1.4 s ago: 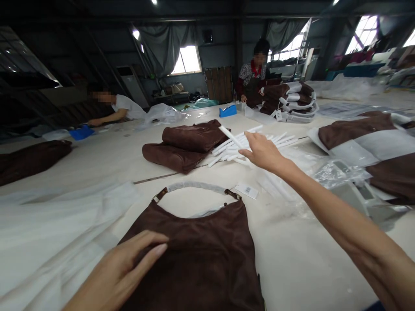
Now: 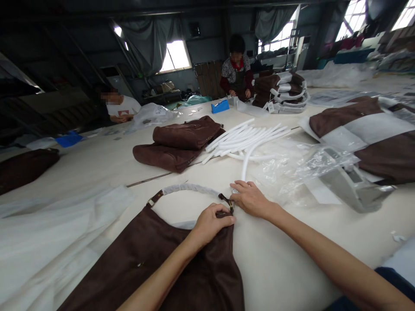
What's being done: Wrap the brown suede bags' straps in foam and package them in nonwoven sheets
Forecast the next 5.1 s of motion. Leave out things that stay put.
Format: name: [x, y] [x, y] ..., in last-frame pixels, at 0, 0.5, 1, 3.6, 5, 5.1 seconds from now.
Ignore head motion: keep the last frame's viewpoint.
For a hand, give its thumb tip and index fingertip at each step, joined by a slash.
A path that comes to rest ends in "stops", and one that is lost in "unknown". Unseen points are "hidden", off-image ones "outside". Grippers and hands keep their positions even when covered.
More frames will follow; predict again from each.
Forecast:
brown suede bag: [162, 272] [162, 264] [214, 241] [161, 280] [169, 280] [168, 283]
small white foam sheet: hidden hidden hidden [361, 208] [224, 198] [225, 199]
barcode tag in clear sleeve: [238, 188] [242, 213] [236, 231] [244, 237] stops
left hand: [234, 219]/[229, 217] [217, 212]/[220, 206] [223, 195]/[221, 197] [223, 204]/[226, 204] [213, 188]/[219, 197] [214, 191]/[220, 198]
right hand: [235, 200]/[233, 203] [233, 204]/[234, 207] [234, 239]/[235, 233] [346, 227]/[362, 230] [229, 204]/[227, 197] [230, 204]/[228, 196]

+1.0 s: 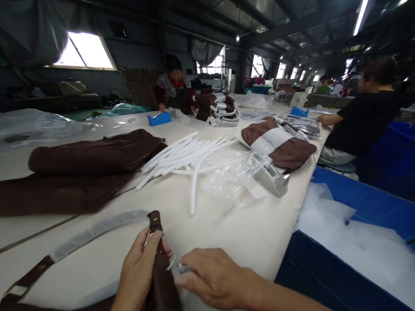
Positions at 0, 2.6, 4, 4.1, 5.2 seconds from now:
brown suede bag: [159, 298] outside outside outside outside
small white foam sheet: hidden [277, 199] [168, 231] [169, 231] [165, 243]
barcode tag in clear sleeve: [183, 270] [192, 274] stops
left hand: [164, 229]/[164, 232] [165, 241]/[172, 238] [151, 224]/[161, 232] [154, 226]/[163, 232] [167, 232]/[164, 231]
right hand: [181, 282]/[184, 273] [272, 217]/[281, 215] [173, 238]/[172, 228] [174, 237]/[172, 227] [177, 241]/[173, 231]

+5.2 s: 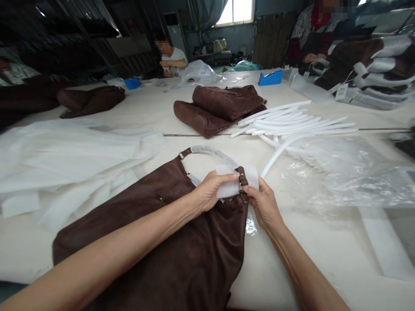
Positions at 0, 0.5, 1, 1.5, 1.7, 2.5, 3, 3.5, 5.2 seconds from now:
brown suede bag: [162, 238] [154, 231] [168, 213] [170, 212] [174, 215] [173, 210] [197, 147] [162, 208] hidden
small white foam sheet: [236, 181] [230, 179] [224, 178] [226, 179] [227, 181] [228, 184] [233, 177] [226, 180] hidden
left hand: [242, 176]/[238, 173] [237, 174]/[230, 171] [235, 177]/[229, 176] [239, 175]/[232, 177] [228, 166]/[230, 176] [230, 173]/[239, 178] [236, 174]/[233, 178] [230, 169]/[232, 180] unknown
right hand: [244, 187]/[244, 178] [250, 180]/[243, 178] [236, 182]/[235, 186] [233, 182]/[237, 189] [237, 182]/[240, 188] [229, 185]/[236, 191] [227, 182]/[234, 187] [243, 182]/[242, 179] outside

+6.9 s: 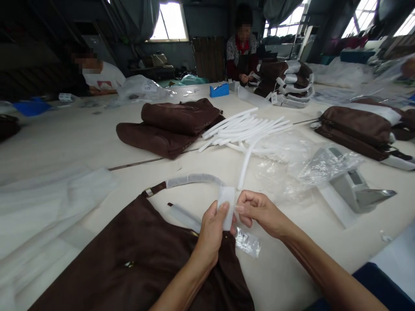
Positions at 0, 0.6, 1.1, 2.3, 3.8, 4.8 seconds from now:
brown suede bag: [143, 272] [148, 260] [151, 257] [144, 267] [144, 251] [146, 289]
small white foam sheet: [226, 206] [230, 200] [236, 201] [223, 203] [224, 197] [236, 213]
piece of clear tape: [235, 208] [230, 206] [232, 207] [224, 205] hidden hidden
left hand: [229, 201]/[230, 213] [227, 200]/[231, 214] [231, 200]/[232, 214] [224, 204]/[229, 215] [229, 200]/[224, 191] [147, 171]/[150, 177]
right hand: [239, 208]/[245, 214] [236, 207]/[240, 214] [237, 208]/[244, 214] [230, 206]/[239, 212] [232, 201]/[231, 214] [234, 205]/[237, 207]

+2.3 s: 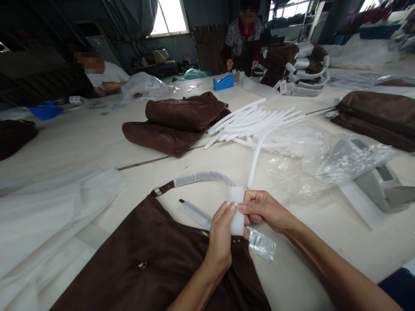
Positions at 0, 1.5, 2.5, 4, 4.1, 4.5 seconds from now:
brown suede bag: [156, 272] [155, 254] [160, 293] outside outside outside
small white foam sheet: [236, 209] [237, 201] [251, 218] [217, 223] stops
small white foam sheet: hidden hidden hidden hidden [279, 241] [166, 223]
left hand: [235, 204]/[241, 216] [241, 201]/[233, 189] [153, 172]/[156, 178] [162, 226]/[169, 234] [161, 227]/[169, 236] [156, 234]/[167, 236]
right hand: [241, 207]/[251, 213] [243, 201]/[242, 214] [245, 204]/[248, 206] unknown

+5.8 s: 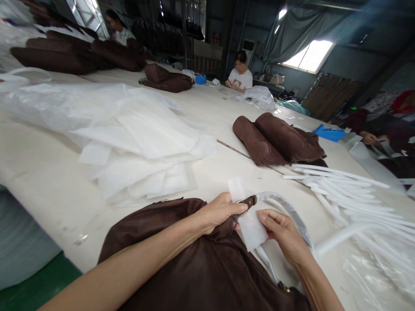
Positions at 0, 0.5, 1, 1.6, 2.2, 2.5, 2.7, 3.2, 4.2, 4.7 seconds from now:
brown suede bag: [191, 268] [191, 266] [200, 256] [201, 255] [192, 262] [190, 262] [190, 261] [194, 263] hidden hidden
small white foam sheet: [248, 219] [251, 214] [248, 206] [250, 208] [248, 214] [244, 210] [245, 211] [246, 220] hidden hidden
left hand: [257, 207]/[248, 216] [258, 211]/[255, 213] [246, 210]/[255, 218] [254, 220]/[256, 222] [244, 235]/[244, 235] [248, 226]/[244, 233] [246, 219]/[250, 222] [237, 218]/[240, 224] unknown
right hand: [260, 216]/[255, 219] [264, 219]/[251, 217] [248, 202]/[252, 208] [255, 219]/[243, 205] [250, 215]/[251, 224] [245, 209]/[250, 219] [245, 208]/[239, 209] [254, 223]/[236, 214] outside outside

